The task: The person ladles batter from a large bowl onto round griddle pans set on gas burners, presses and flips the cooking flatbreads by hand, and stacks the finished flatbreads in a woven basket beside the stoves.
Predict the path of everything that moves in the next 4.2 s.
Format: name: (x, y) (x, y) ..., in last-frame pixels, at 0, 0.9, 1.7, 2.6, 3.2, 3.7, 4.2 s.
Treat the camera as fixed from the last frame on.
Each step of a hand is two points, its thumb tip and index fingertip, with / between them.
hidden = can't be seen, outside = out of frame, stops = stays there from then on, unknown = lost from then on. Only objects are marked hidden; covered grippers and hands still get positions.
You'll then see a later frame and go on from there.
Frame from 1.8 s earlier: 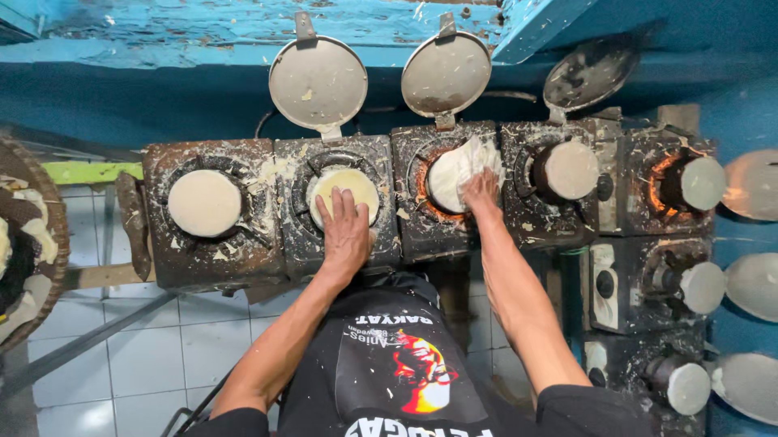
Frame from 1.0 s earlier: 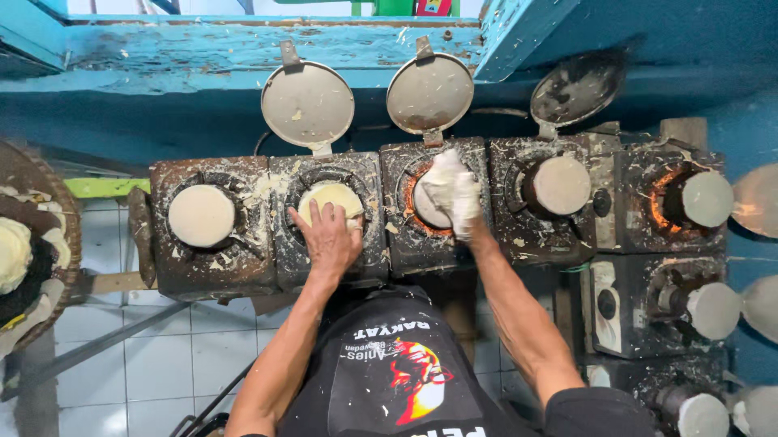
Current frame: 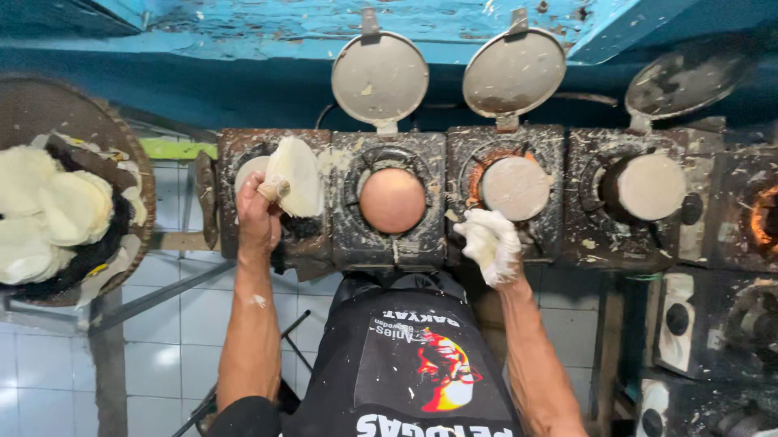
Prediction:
lump of white sticky dough: (489, 242) (409, 189) (405, 186) (426, 230) (303, 232) (282, 240) (282, 173)
thin round pale flatbread: (295, 177) (77, 207) stops
thin round pale flatbread: (252, 171) (270, 172) (267, 180) (268, 181) outside (12, 178) (21, 176)
left hand: (282, 186)/(284, 176) (282, 193)/(274, 183) (281, 220)/(273, 192) (288, 217)/(278, 195) outside (1, 195)/outside (22, 193)/(29, 172)
right hand: (486, 221)/(465, 214) (394, 210)/(400, 182) (386, 188)/(399, 173) (435, 217)/(416, 208) (309, 202)/(289, 194) (278, 218)/(284, 202) (275, 173)/(271, 158)

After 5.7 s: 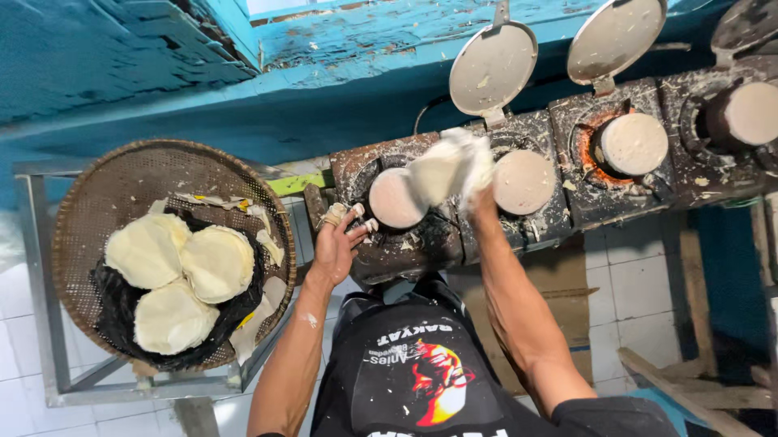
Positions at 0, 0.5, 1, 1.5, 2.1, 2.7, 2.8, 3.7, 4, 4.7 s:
lump of white sticky dough: (447, 168) (456, 185) (591, 286) (737, 414) outside outside outside outside outside outside
left hand: (333, 213)/(359, 209) (332, 232)/(348, 221) (410, 224)/(406, 207) (649, 326)/(659, 320) (747, 411)/(750, 419) outside outside outside outside outside
right hand: (452, 176)/(430, 149) (470, 175)/(444, 168) (642, 267)/(587, 247) (776, 420)/(767, 400) outside outside outside outside outside outside

